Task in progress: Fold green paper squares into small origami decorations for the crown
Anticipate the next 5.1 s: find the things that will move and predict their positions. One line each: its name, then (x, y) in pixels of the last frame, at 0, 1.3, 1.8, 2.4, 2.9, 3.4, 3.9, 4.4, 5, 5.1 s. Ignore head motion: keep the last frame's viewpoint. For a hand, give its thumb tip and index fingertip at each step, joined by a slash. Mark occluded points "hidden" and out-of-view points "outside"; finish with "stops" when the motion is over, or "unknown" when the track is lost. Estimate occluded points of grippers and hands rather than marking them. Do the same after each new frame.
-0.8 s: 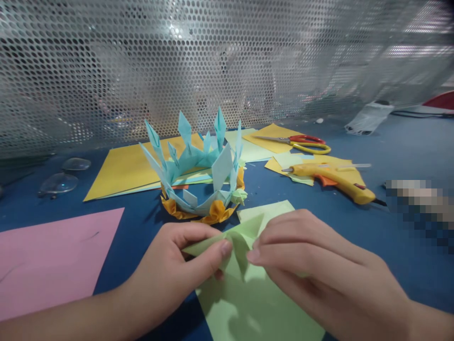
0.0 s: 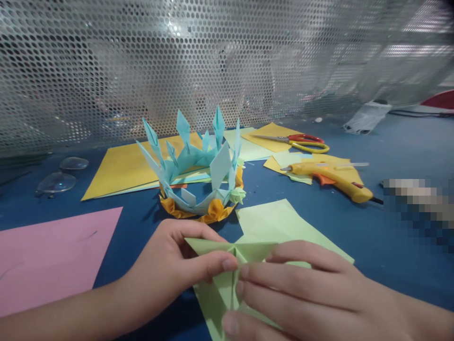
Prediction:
folded light green origami paper: (236, 263) (232, 265) (244, 267) (239, 260) (233, 260) (238, 258) (238, 261) (237, 269) (242, 265) (242, 264)
left hand: (238, 261)/(229, 264) (235, 266)/(234, 276) (238, 278)/(237, 248) (225, 259)/(234, 210) (237, 251)/(234, 221) (236, 261)/(237, 227) (243, 273)/(244, 242) (232, 256)/(231, 257) (225, 263)/(215, 271) (226, 266)/(215, 275)
right hand: (276, 340)/(225, 319) (237, 277)/(246, 284) (255, 269)/(258, 284) (295, 294)/(248, 299) (279, 296)/(239, 291) (239, 267)/(258, 273) (247, 255)/(257, 260) (233, 269)/(238, 256) (249, 250)/(252, 274) (249, 252)/(247, 270)

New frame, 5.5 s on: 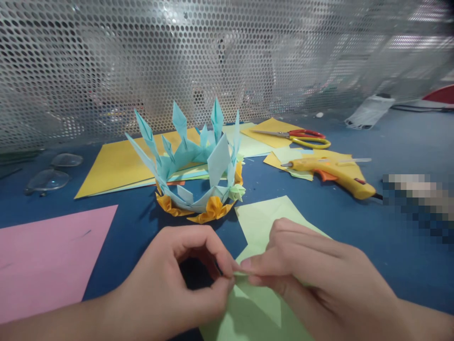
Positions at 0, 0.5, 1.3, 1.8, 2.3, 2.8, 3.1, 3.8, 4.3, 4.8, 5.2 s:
folded light green origami paper: (240, 278) (238, 238) (237, 264) (235, 263) (233, 253) (232, 264) (236, 266) (232, 279) (235, 255) (234, 257) (234, 260)
left hand: (225, 281)/(229, 285) (222, 245)/(213, 226) (242, 248)/(246, 240) (238, 256)/(242, 260) (232, 243)/(231, 260) (234, 249)/(239, 262) (238, 260)/(245, 262) (232, 260)/(230, 276) (236, 242)/(245, 239) (236, 245)/(242, 243) (245, 231)/(242, 227)
right hand: (257, 254)/(244, 279) (250, 242)/(258, 250) (254, 251)/(231, 257) (268, 259)/(236, 260) (265, 273)/(227, 266) (238, 256)/(244, 266) (243, 257)/(247, 276) (238, 271)/(245, 288) (233, 260)/(251, 266) (232, 258)/(251, 266) (236, 259)/(250, 272)

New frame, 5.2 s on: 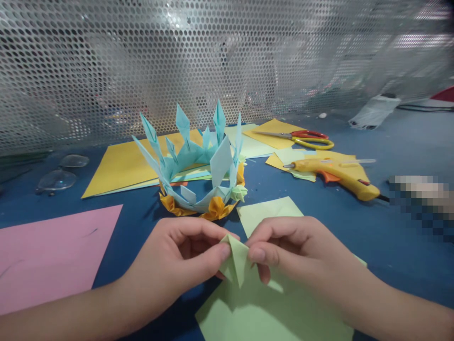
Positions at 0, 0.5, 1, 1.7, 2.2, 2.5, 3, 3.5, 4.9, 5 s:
folded light green origami paper: (236, 259) (234, 266) (239, 253) (239, 258) (238, 259) (239, 260) (235, 279) (233, 244) stops
left hand: (247, 230)/(244, 227) (232, 253)/(231, 264) (239, 267)/(237, 270) (248, 284)/(228, 284) (243, 270)/(235, 288) (244, 270)/(233, 288) (241, 285)/(237, 304) (237, 244)/(221, 250) (243, 245)/(246, 267) (242, 244)/(246, 266)
right hand: (239, 258)/(252, 271) (237, 273)/(240, 279) (242, 252)/(256, 276) (249, 251)/(270, 276) (245, 261)/(272, 283) (243, 259)/(265, 283) (240, 273)/(257, 293) (239, 293)/(235, 237) (250, 248)/(243, 238) (250, 247)/(245, 239)

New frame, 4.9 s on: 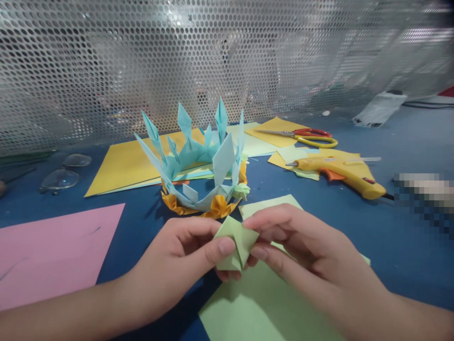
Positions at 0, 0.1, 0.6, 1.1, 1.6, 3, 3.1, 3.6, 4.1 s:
folded light green origami paper: (237, 242) (237, 242) (233, 243) (232, 249) (234, 259) (243, 249) (242, 251) (233, 246) (237, 241)
left hand: (245, 244)/(249, 266) (245, 243)/(248, 265) (242, 258)/(246, 260) (237, 267)/(235, 267) (228, 269)/(232, 276) (237, 253)/(235, 271) (240, 259)/(236, 274) (235, 250)/(236, 261) (244, 261)/(240, 271)
right hand: (253, 246)/(246, 236) (252, 246)/(248, 237) (255, 247)/(245, 240) (240, 273)/(262, 257) (240, 295)/(244, 245) (240, 273)/(265, 279) (241, 273)/(266, 280) (237, 251)/(249, 258) (239, 254)/(261, 270)

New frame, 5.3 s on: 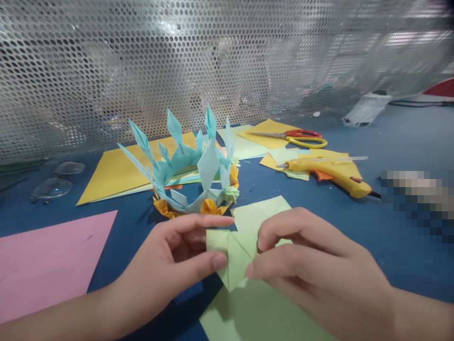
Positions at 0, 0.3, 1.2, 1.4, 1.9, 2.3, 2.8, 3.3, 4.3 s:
folded light green origami paper: (231, 254) (228, 260) (228, 276) (227, 274) (228, 278) (228, 280) (229, 281) (228, 280) (221, 270)
left hand: (233, 257)/(233, 227) (226, 243)/(220, 237) (230, 279)/(236, 246) (234, 276)/(234, 244) (232, 269)/(237, 244) (228, 261)/(234, 249) (229, 268)/(234, 250) (230, 273)/(234, 250) (221, 268)/(228, 256)
right hand: (263, 251)/(252, 276) (258, 251)/(249, 276) (249, 259)/(245, 288) (245, 260)/(245, 282) (245, 258)/(253, 283) (244, 260)/(253, 289) (244, 260)/(253, 288) (243, 260)/(255, 288) (241, 281)/(233, 279)

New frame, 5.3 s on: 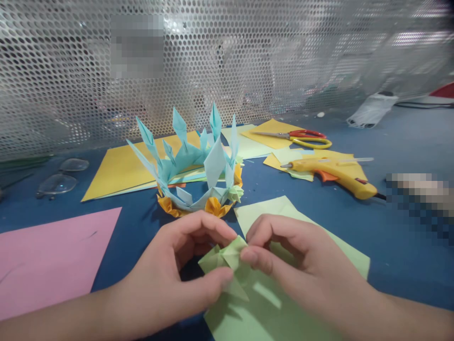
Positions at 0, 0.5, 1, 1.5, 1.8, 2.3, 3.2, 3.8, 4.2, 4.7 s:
folded light green origami paper: (227, 260) (227, 273) (227, 260) (229, 245) (230, 248) (227, 255) (228, 265) (229, 260) (231, 246) (229, 247)
left hand: (229, 277)/(232, 247) (229, 280)/(236, 260) (228, 266)/(235, 243) (229, 250)/(222, 249) (229, 255)/(222, 248) (226, 265)/(232, 253) (230, 267)/(234, 239) (229, 277)/(249, 247) (237, 262)/(228, 258) (237, 253)/(224, 262)
right hand: (240, 250)/(256, 270) (237, 270)/(247, 279) (230, 294)/(234, 260) (252, 237)/(249, 227) (248, 242)/(251, 240) (241, 255)/(245, 245) (239, 280)/(228, 289) (235, 272)/(238, 285) (238, 263)/(245, 277) (232, 265)/(262, 277)

